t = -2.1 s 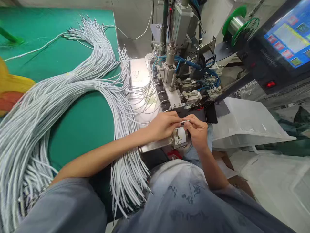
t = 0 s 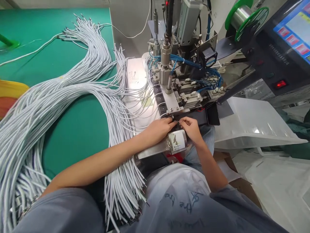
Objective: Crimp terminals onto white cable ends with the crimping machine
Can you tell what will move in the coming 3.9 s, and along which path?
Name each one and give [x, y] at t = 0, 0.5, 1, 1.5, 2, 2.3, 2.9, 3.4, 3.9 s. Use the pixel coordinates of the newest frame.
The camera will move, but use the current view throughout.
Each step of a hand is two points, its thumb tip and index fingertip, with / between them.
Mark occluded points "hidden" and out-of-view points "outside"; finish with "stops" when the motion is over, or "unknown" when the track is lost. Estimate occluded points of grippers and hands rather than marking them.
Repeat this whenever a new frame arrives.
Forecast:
white cable: [176, 123] [176, 121] [171, 124] [161, 118] [158, 116] stops
left hand: [168, 127]/[175, 123] [169, 127]/[175, 123] [162, 128]/[162, 131] [158, 123]/[160, 121] [188, 152]/[183, 150] [180, 135]/[182, 129] [177, 129]/[180, 131] [175, 130]/[173, 134] [177, 129]/[172, 133]
right hand: [179, 121]/[179, 124] [179, 121]/[179, 124] [178, 119]/[181, 124] [146, 151]/[145, 153] unknown

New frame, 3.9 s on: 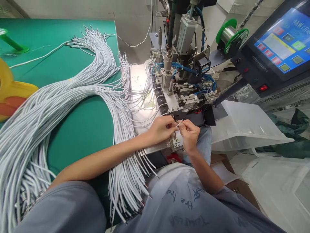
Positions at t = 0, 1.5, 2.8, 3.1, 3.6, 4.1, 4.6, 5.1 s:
white cable: [178, 124] [176, 120] [167, 115] [161, 113] stops
white cable: hidden hidden [149, 167] [174, 149] [179, 122] stops
left hand: [177, 126]/[173, 130] [169, 126]/[174, 123] [165, 126]/[167, 124] [183, 136]/[182, 134] [176, 124]/[179, 125] stops
right hand: [179, 122]/[175, 125] [178, 120]/[179, 123] [152, 164]/[152, 168] [173, 143]/[175, 147] [181, 122]/[181, 121] [182, 121]/[180, 124] stops

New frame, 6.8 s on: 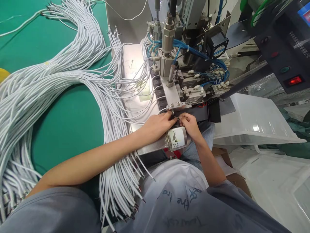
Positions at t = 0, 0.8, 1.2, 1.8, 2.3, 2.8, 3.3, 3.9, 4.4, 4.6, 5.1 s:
white cable: [177, 118] [163, 114] [159, 111] stops
white cable: hidden hidden [160, 161] [183, 133] [181, 132] [179, 127] [177, 119] stops
left hand: [169, 123]/[175, 119] [157, 119]/[161, 117] [185, 142]/[180, 139] [181, 134]/[184, 136] [181, 132]/[178, 135] [176, 125]/[176, 126] [168, 122]/[173, 123] [169, 123]/[175, 120] [170, 123]/[175, 118] [170, 123]/[175, 118] [169, 123]/[173, 120]
right hand: [179, 116]/[180, 120] [187, 130]/[186, 137] [162, 158]/[164, 164] [187, 131]/[185, 129] [182, 130]/[181, 132] [182, 125]/[181, 131] [185, 118]/[181, 119] [180, 117]/[180, 120] [179, 116]/[180, 121] [179, 116]/[179, 118] [178, 115]/[181, 121]

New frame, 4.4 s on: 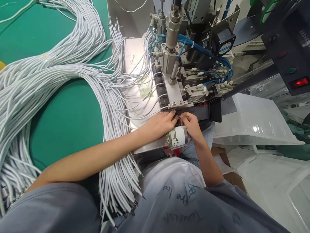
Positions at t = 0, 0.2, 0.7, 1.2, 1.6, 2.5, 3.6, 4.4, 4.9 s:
white cable: [178, 116] [178, 117] [177, 117] [169, 115] [167, 112] [163, 108] stops
white cable: hidden hidden hidden hidden [139, 168] [181, 122] [176, 121] stops
left hand: [171, 122]/[176, 117] [170, 122]/[175, 117] [170, 122]/[174, 118] [159, 120]/[161, 123] [159, 121]/[163, 122] [178, 123]/[179, 123] [173, 121]/[172, 124] unknown
right hand: [180, 115]/[181, 120] [181, 114]/[180, 117] [179, 114]/[182, 119] [194, 121]/[191, 127] [139, 167]/[138, 168] [182, 123]/[182, 120] [180, 119]/[177, 125] [189, 111]/[187, 113] [184, 118]/[180, 118]

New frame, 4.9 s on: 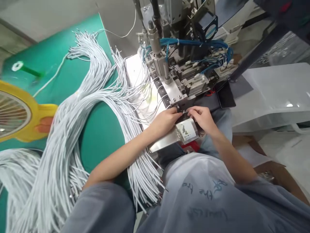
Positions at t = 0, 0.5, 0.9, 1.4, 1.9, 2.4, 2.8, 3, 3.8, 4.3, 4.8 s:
white cable: [185, 113] [185, 111] [185, 112] [185, 112] [181, 113] [181, 114] [181, 113] [183, 113] [170, 107] stops
white cable: hidden hidden hidden hidden hidden hidden hidden hidden hidden [145, 135] [159, 135]
left hand: [179, 115]/[183, 116] [178, 115]/[182, 116] [177, 117]/[183, 114] [178, 117]/[182, 116] [172, 121]/[172, 123] [171, 119]/[172, 123] [171, 120]/[171, 123] [171, 120]/[171, 123] [190, 130]/[191, 133] [197, 168]/[196, 168] [205, 161]/[199, 154]

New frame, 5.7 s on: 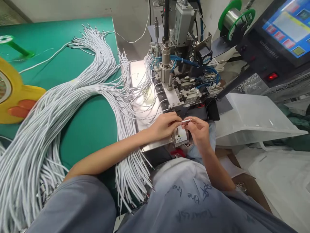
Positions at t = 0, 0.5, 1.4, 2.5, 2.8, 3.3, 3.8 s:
white cable: [185, 121] [183, 122] [182, 121] [178, 117] [178, 116] [174, 118] [167, 112]
left hand: [180, 122]/[182, 125] [179, 124]/[185, 126] [180, 124]/[181, 125] [170, 122]/[176, 117] [170, 122]/[175, 118] [164, 122]/[165, 126] [160, 118]/[163, 115]
right hand: [189, 122]/[184, 120] [185, 122]/[182, 122] [183, 118]/[183, 124] [179, 115]/[180, 118] [179, 114]/[180, 118] [178, 113]/[181, 119] [151, 160]/[151, 166]

